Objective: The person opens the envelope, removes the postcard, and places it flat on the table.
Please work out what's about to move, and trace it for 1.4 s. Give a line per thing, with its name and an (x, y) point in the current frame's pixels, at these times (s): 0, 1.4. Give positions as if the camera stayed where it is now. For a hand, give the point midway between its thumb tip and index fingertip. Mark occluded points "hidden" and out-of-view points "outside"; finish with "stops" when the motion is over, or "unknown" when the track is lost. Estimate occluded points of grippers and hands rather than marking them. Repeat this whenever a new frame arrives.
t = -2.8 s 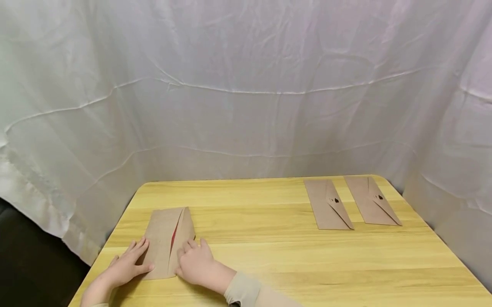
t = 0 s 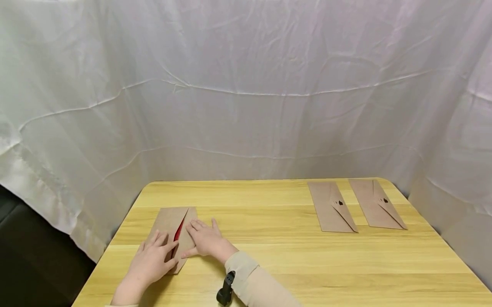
left hand: (180, 251) (172, 240)

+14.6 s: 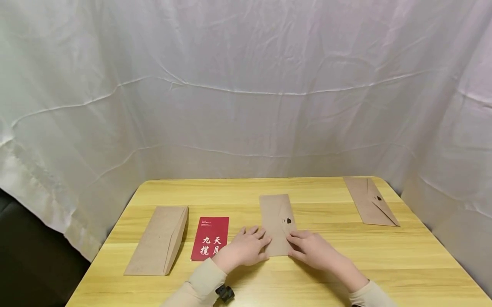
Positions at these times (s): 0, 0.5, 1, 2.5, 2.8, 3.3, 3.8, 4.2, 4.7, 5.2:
brown paper envelope: (278, 224) (268, 230) (261, 234) (257, 236) (259, 237) stops
left hand: (273, 248) (262, 255) (253, 260) unknown
right hand: (289, 243) (280, 252) (272, 258) (270, 248) (279, 240) (283, 240) stops

